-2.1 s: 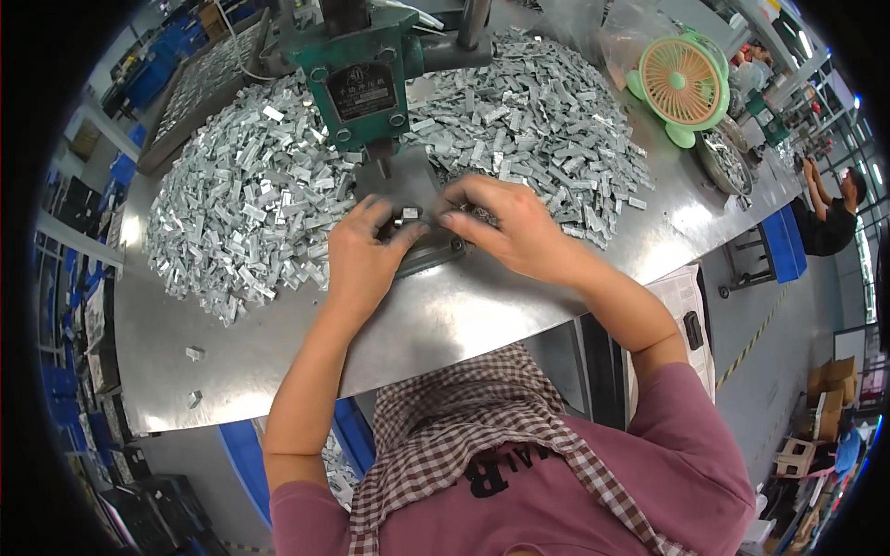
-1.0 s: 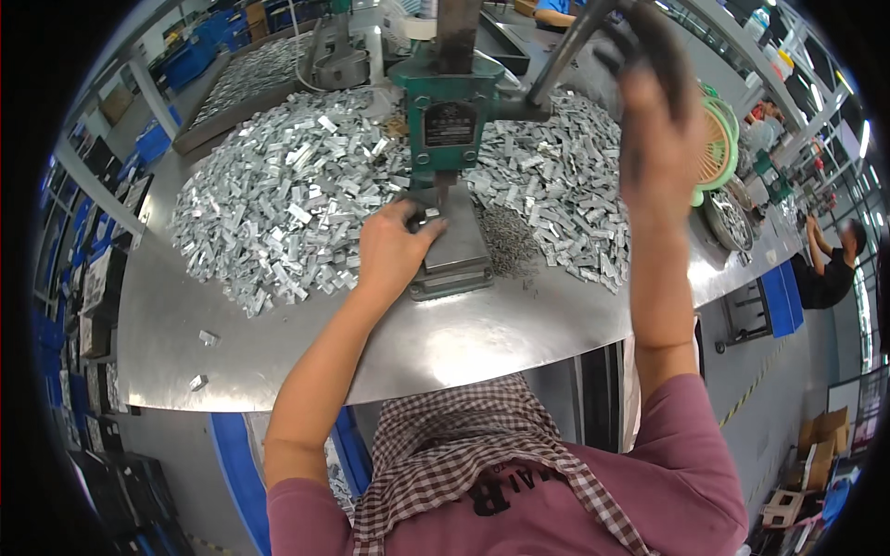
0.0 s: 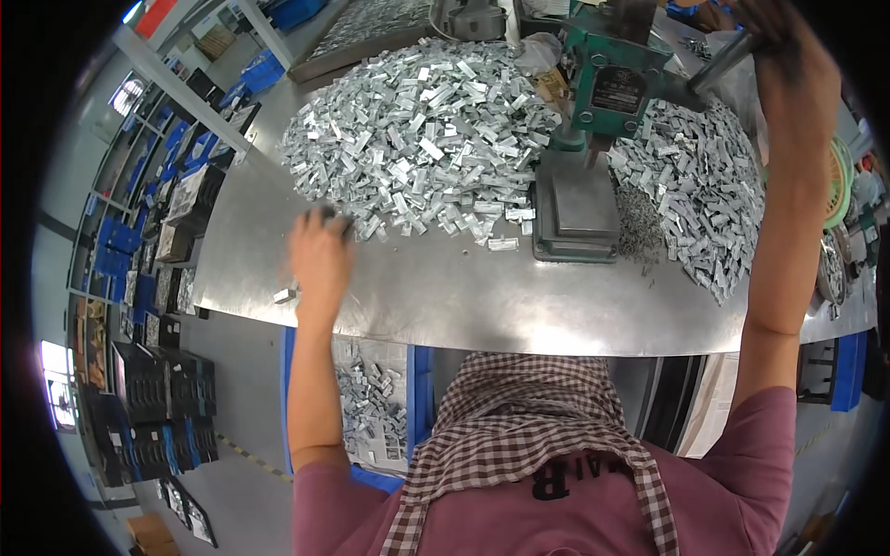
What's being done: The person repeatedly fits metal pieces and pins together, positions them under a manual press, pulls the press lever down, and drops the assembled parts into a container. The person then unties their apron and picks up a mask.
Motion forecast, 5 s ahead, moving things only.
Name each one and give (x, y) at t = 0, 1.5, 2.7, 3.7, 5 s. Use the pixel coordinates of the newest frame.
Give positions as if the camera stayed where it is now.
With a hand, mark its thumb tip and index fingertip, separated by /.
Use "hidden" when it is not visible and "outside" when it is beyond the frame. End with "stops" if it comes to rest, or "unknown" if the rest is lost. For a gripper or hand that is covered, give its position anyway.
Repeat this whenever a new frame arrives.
steel press lever with red ball knob: (734, 53) (714, 45) stops
small silver metal channel piece: hidden (485, 333) (568, 284) (605, 192) (550, 204)
flat silver metal insert: hidden (590, 273) (657, 282) (576, 203) hidden
left hand: (351, 227)/(348, 219) (519, 286)/(519, 263) (545, 274)/(549, 259) (576, 220)/(567, 199) (545, 184)/(542, 161)

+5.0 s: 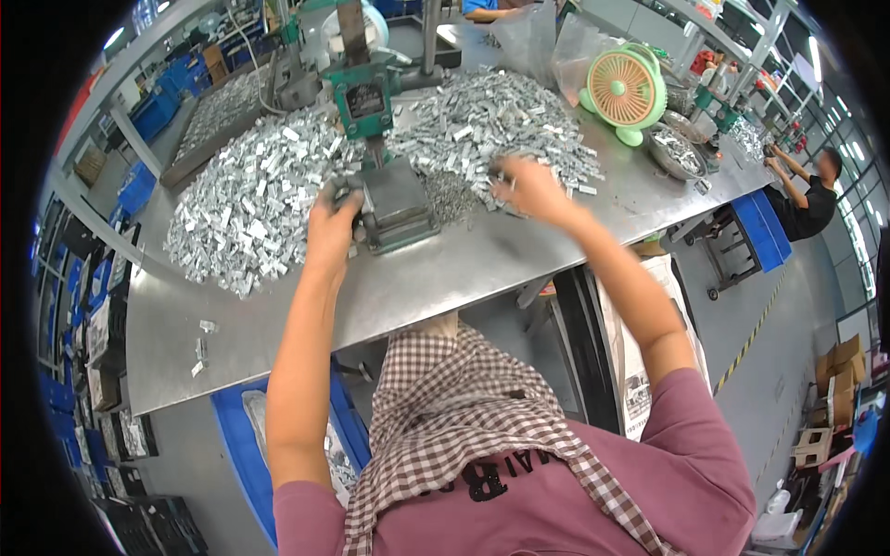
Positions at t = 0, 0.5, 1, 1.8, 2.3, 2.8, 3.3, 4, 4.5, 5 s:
steel press lever with red ball knob: (431, 25) (431, 25) (431, 25) (431, 25) (461, 5) (446, 34) (442, 26) (425, 61) stops
small silver metal channel piece: (348, 199) (393, 192) (391, 189) (392, 188) (375, 180) (330, 226) (199, 370) stops
small silver metal channel piece: hidden hidden hidden hidden hidden hidden hidden (318, 230) (337, 270) (443, 272)
left hand: (361, 197)/(357, 182) (400, 212)/(388, 199) (399, 208)/(388, 199) (405, 209)/(393, 202) (392, 196)/(378, 191) (338, 242)/(331, 225) (275, 239)/(279, 229) (315, 228)/(321, 218) (337, 269)/(335, 261) (447, 283)/(448, 276)
right hand: (492, 190)/(490, 166) (453, 202)/(452, 194) (454, 194)/(450, 185) (402, 188)/(400, 181) (467, 2)/outside outside (450, 19)/(448, 4) (438, 157)/(440, 151) (452, 134)/(454, 129) (463, 210)/(456, 201)

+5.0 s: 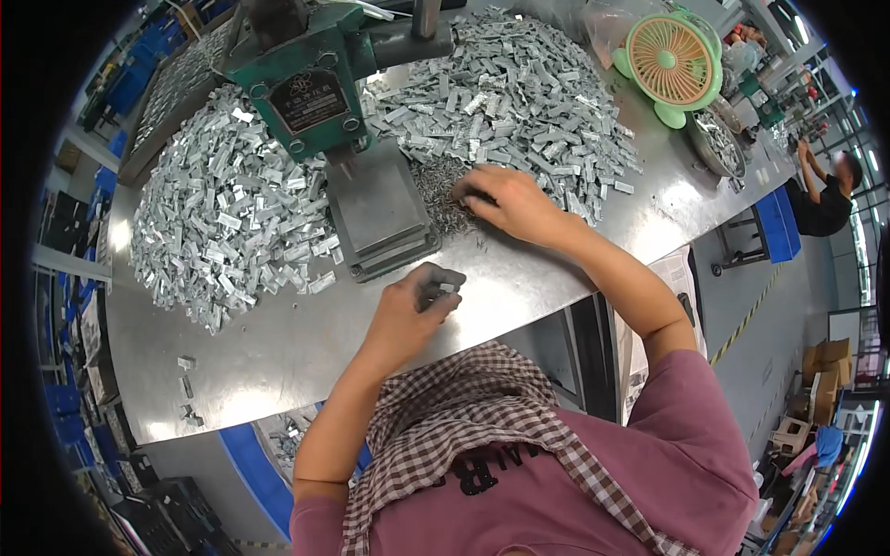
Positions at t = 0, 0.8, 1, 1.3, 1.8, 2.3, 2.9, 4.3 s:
small silver metal channel piece: (446, 288) (399, 307) (404, 296) (411, 277) (414, 274) (400, 268) (387, 211) (396, 198)
flat silver metal insert: hidden hidden (488, 190) (516, 250) (489, 266) (417, 265) (388, 211) (397, 196)
left hand: (451, 302)/(452, 293) (411, 311)/(409, 302) (410, 301)/(410, 292) (419, 286)/(418, 272) (413, 282)/(412, 260) (409, 280)/(407, 259) (388, 228)/(384, 208) (391, 214)/(381, 190)
right hand: (472, 203)/(463, 191) (492, 189)/(487, 174) (504, 198)/(506, 183) (540, 262)/(536, 248) (503, 273)/(502, 250) (420, 281)/(427, 249) (460, 188)/(459, 175) (412, 170)/(406, 168)

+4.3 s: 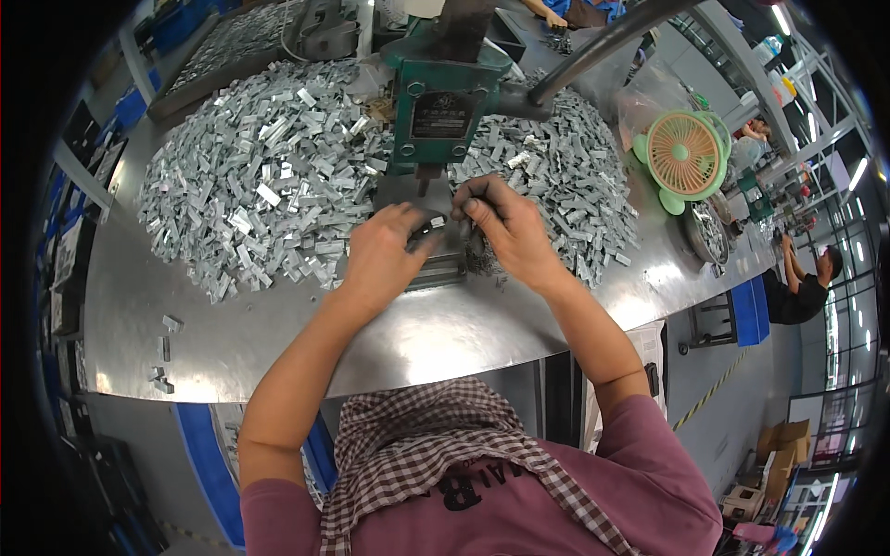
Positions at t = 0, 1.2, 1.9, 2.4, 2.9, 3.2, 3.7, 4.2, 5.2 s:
steel press lever with red ball knob: (612, 39) (612, 39) (612, 39) (632, 138) (565, 57) stops
small silver metal channel piece: (435, 222) (424, 225) (409, 206) (410, 201) (394, 234) (430, 241) (424, 231) (426, 229) (419, 214)
flat silver metal insert: (437, 221) hidden (411, 205) (404, 218) (396, 234) (432, 242) (425, 231) (427, 229) (421, 214)
left hand: (427, 236)/(424, 212) (430, 235)/(421, 213) (416, 220)/(407, 203) (416, 203)/(394, 183) (413, 261)/(410, 220) (442, 260)/(434, 236) (434, 246)/(421, 227) (437, 245)/(419, 224) (429, 229)/(417, 213)
right hand: (466, 202)/(460, 199) (440, 217)/(445, 204) (453, 233)/(449, 196) (620, 170)/(689, 106) (476, 224)/(477, 207) (483, 214)/(477, 209) (473, 214)/(461, 208) (446, 222)/(440, 204) (469, 234)/(446, 206)

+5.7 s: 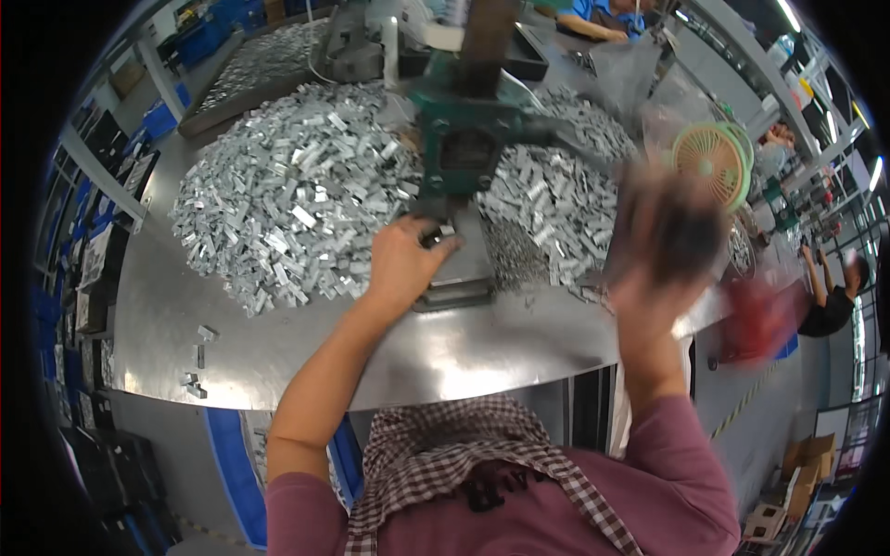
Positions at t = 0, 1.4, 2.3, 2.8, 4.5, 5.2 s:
steel press lever with red ball knob: (633, 181) (599, 65) stops
small silver metal channel piece: hidden (352, 282) (423, 298) (452, 288) (469, 248) (467, 240)
flat silver metal insert: hidden hidden (477, 312) (455, 289) (465, 248) (456, 231)
left hand: (467, 240)/(448, 226) (352, 286)/(355, 272) (431, 308)/(433, 282) (447, 300)/(445, 280) (465, 261)/(458, 245) (464, 254)/(459, 239)
right hand: (672, 156)/(711, 105) (539, 206)/(533, 200) (491, 321)/(483, 302) (463, 301)/(465, 277) (498, 254)/(493, 242) (486, 248)/(479, 232)

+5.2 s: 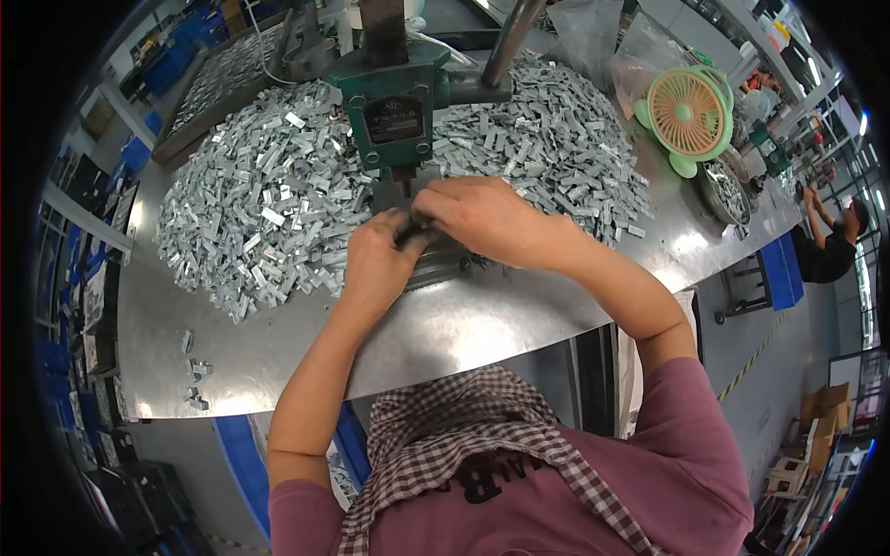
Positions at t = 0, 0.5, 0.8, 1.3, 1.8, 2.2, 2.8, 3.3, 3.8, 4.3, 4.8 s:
steel press lever with red ball knob: (516, 31) outside (556, 25) (523, 22) (523, 22) (523, 22) (523, 22) (536, 26) (542, 32) (532, 25) (532, 25)
small silver metal channel piece: (417, 222) (403, 206) (383, 210) (414, 244) (423, 227) (428, 224) (410, 208) (381, 237) (216, 376) stops
flat silver metal insert: (413, 215) (405, 204) (409, 218) (415, 244) (425, 226) (429, 224) (411, 208) (382, 237) hidden hidden hidden
left hand: (425, 237)/(418, 223) (410, 216)/(395, 208) (379, 200)/(356, 185) (421, 260)/(416, 238) (434, 239)/(423, 224) (436, 238)/(419, 219) (421, 219)/(404, 208) (389, 250)/(376, 234) (309, 261)/(300, 245) (326, 229)/(323, 210) (353, 256)/(360, 237)
right hand: (442, 227)/(431, 212) outside (534, 85)/outside (478, 210)/(480, 197) (466, 203)/(462, 203) (441, 217)/(442, 202) (554, 110)/(558, 59) outside outside (487, 167)/(469, 160) (504, 164)/(498, 161)

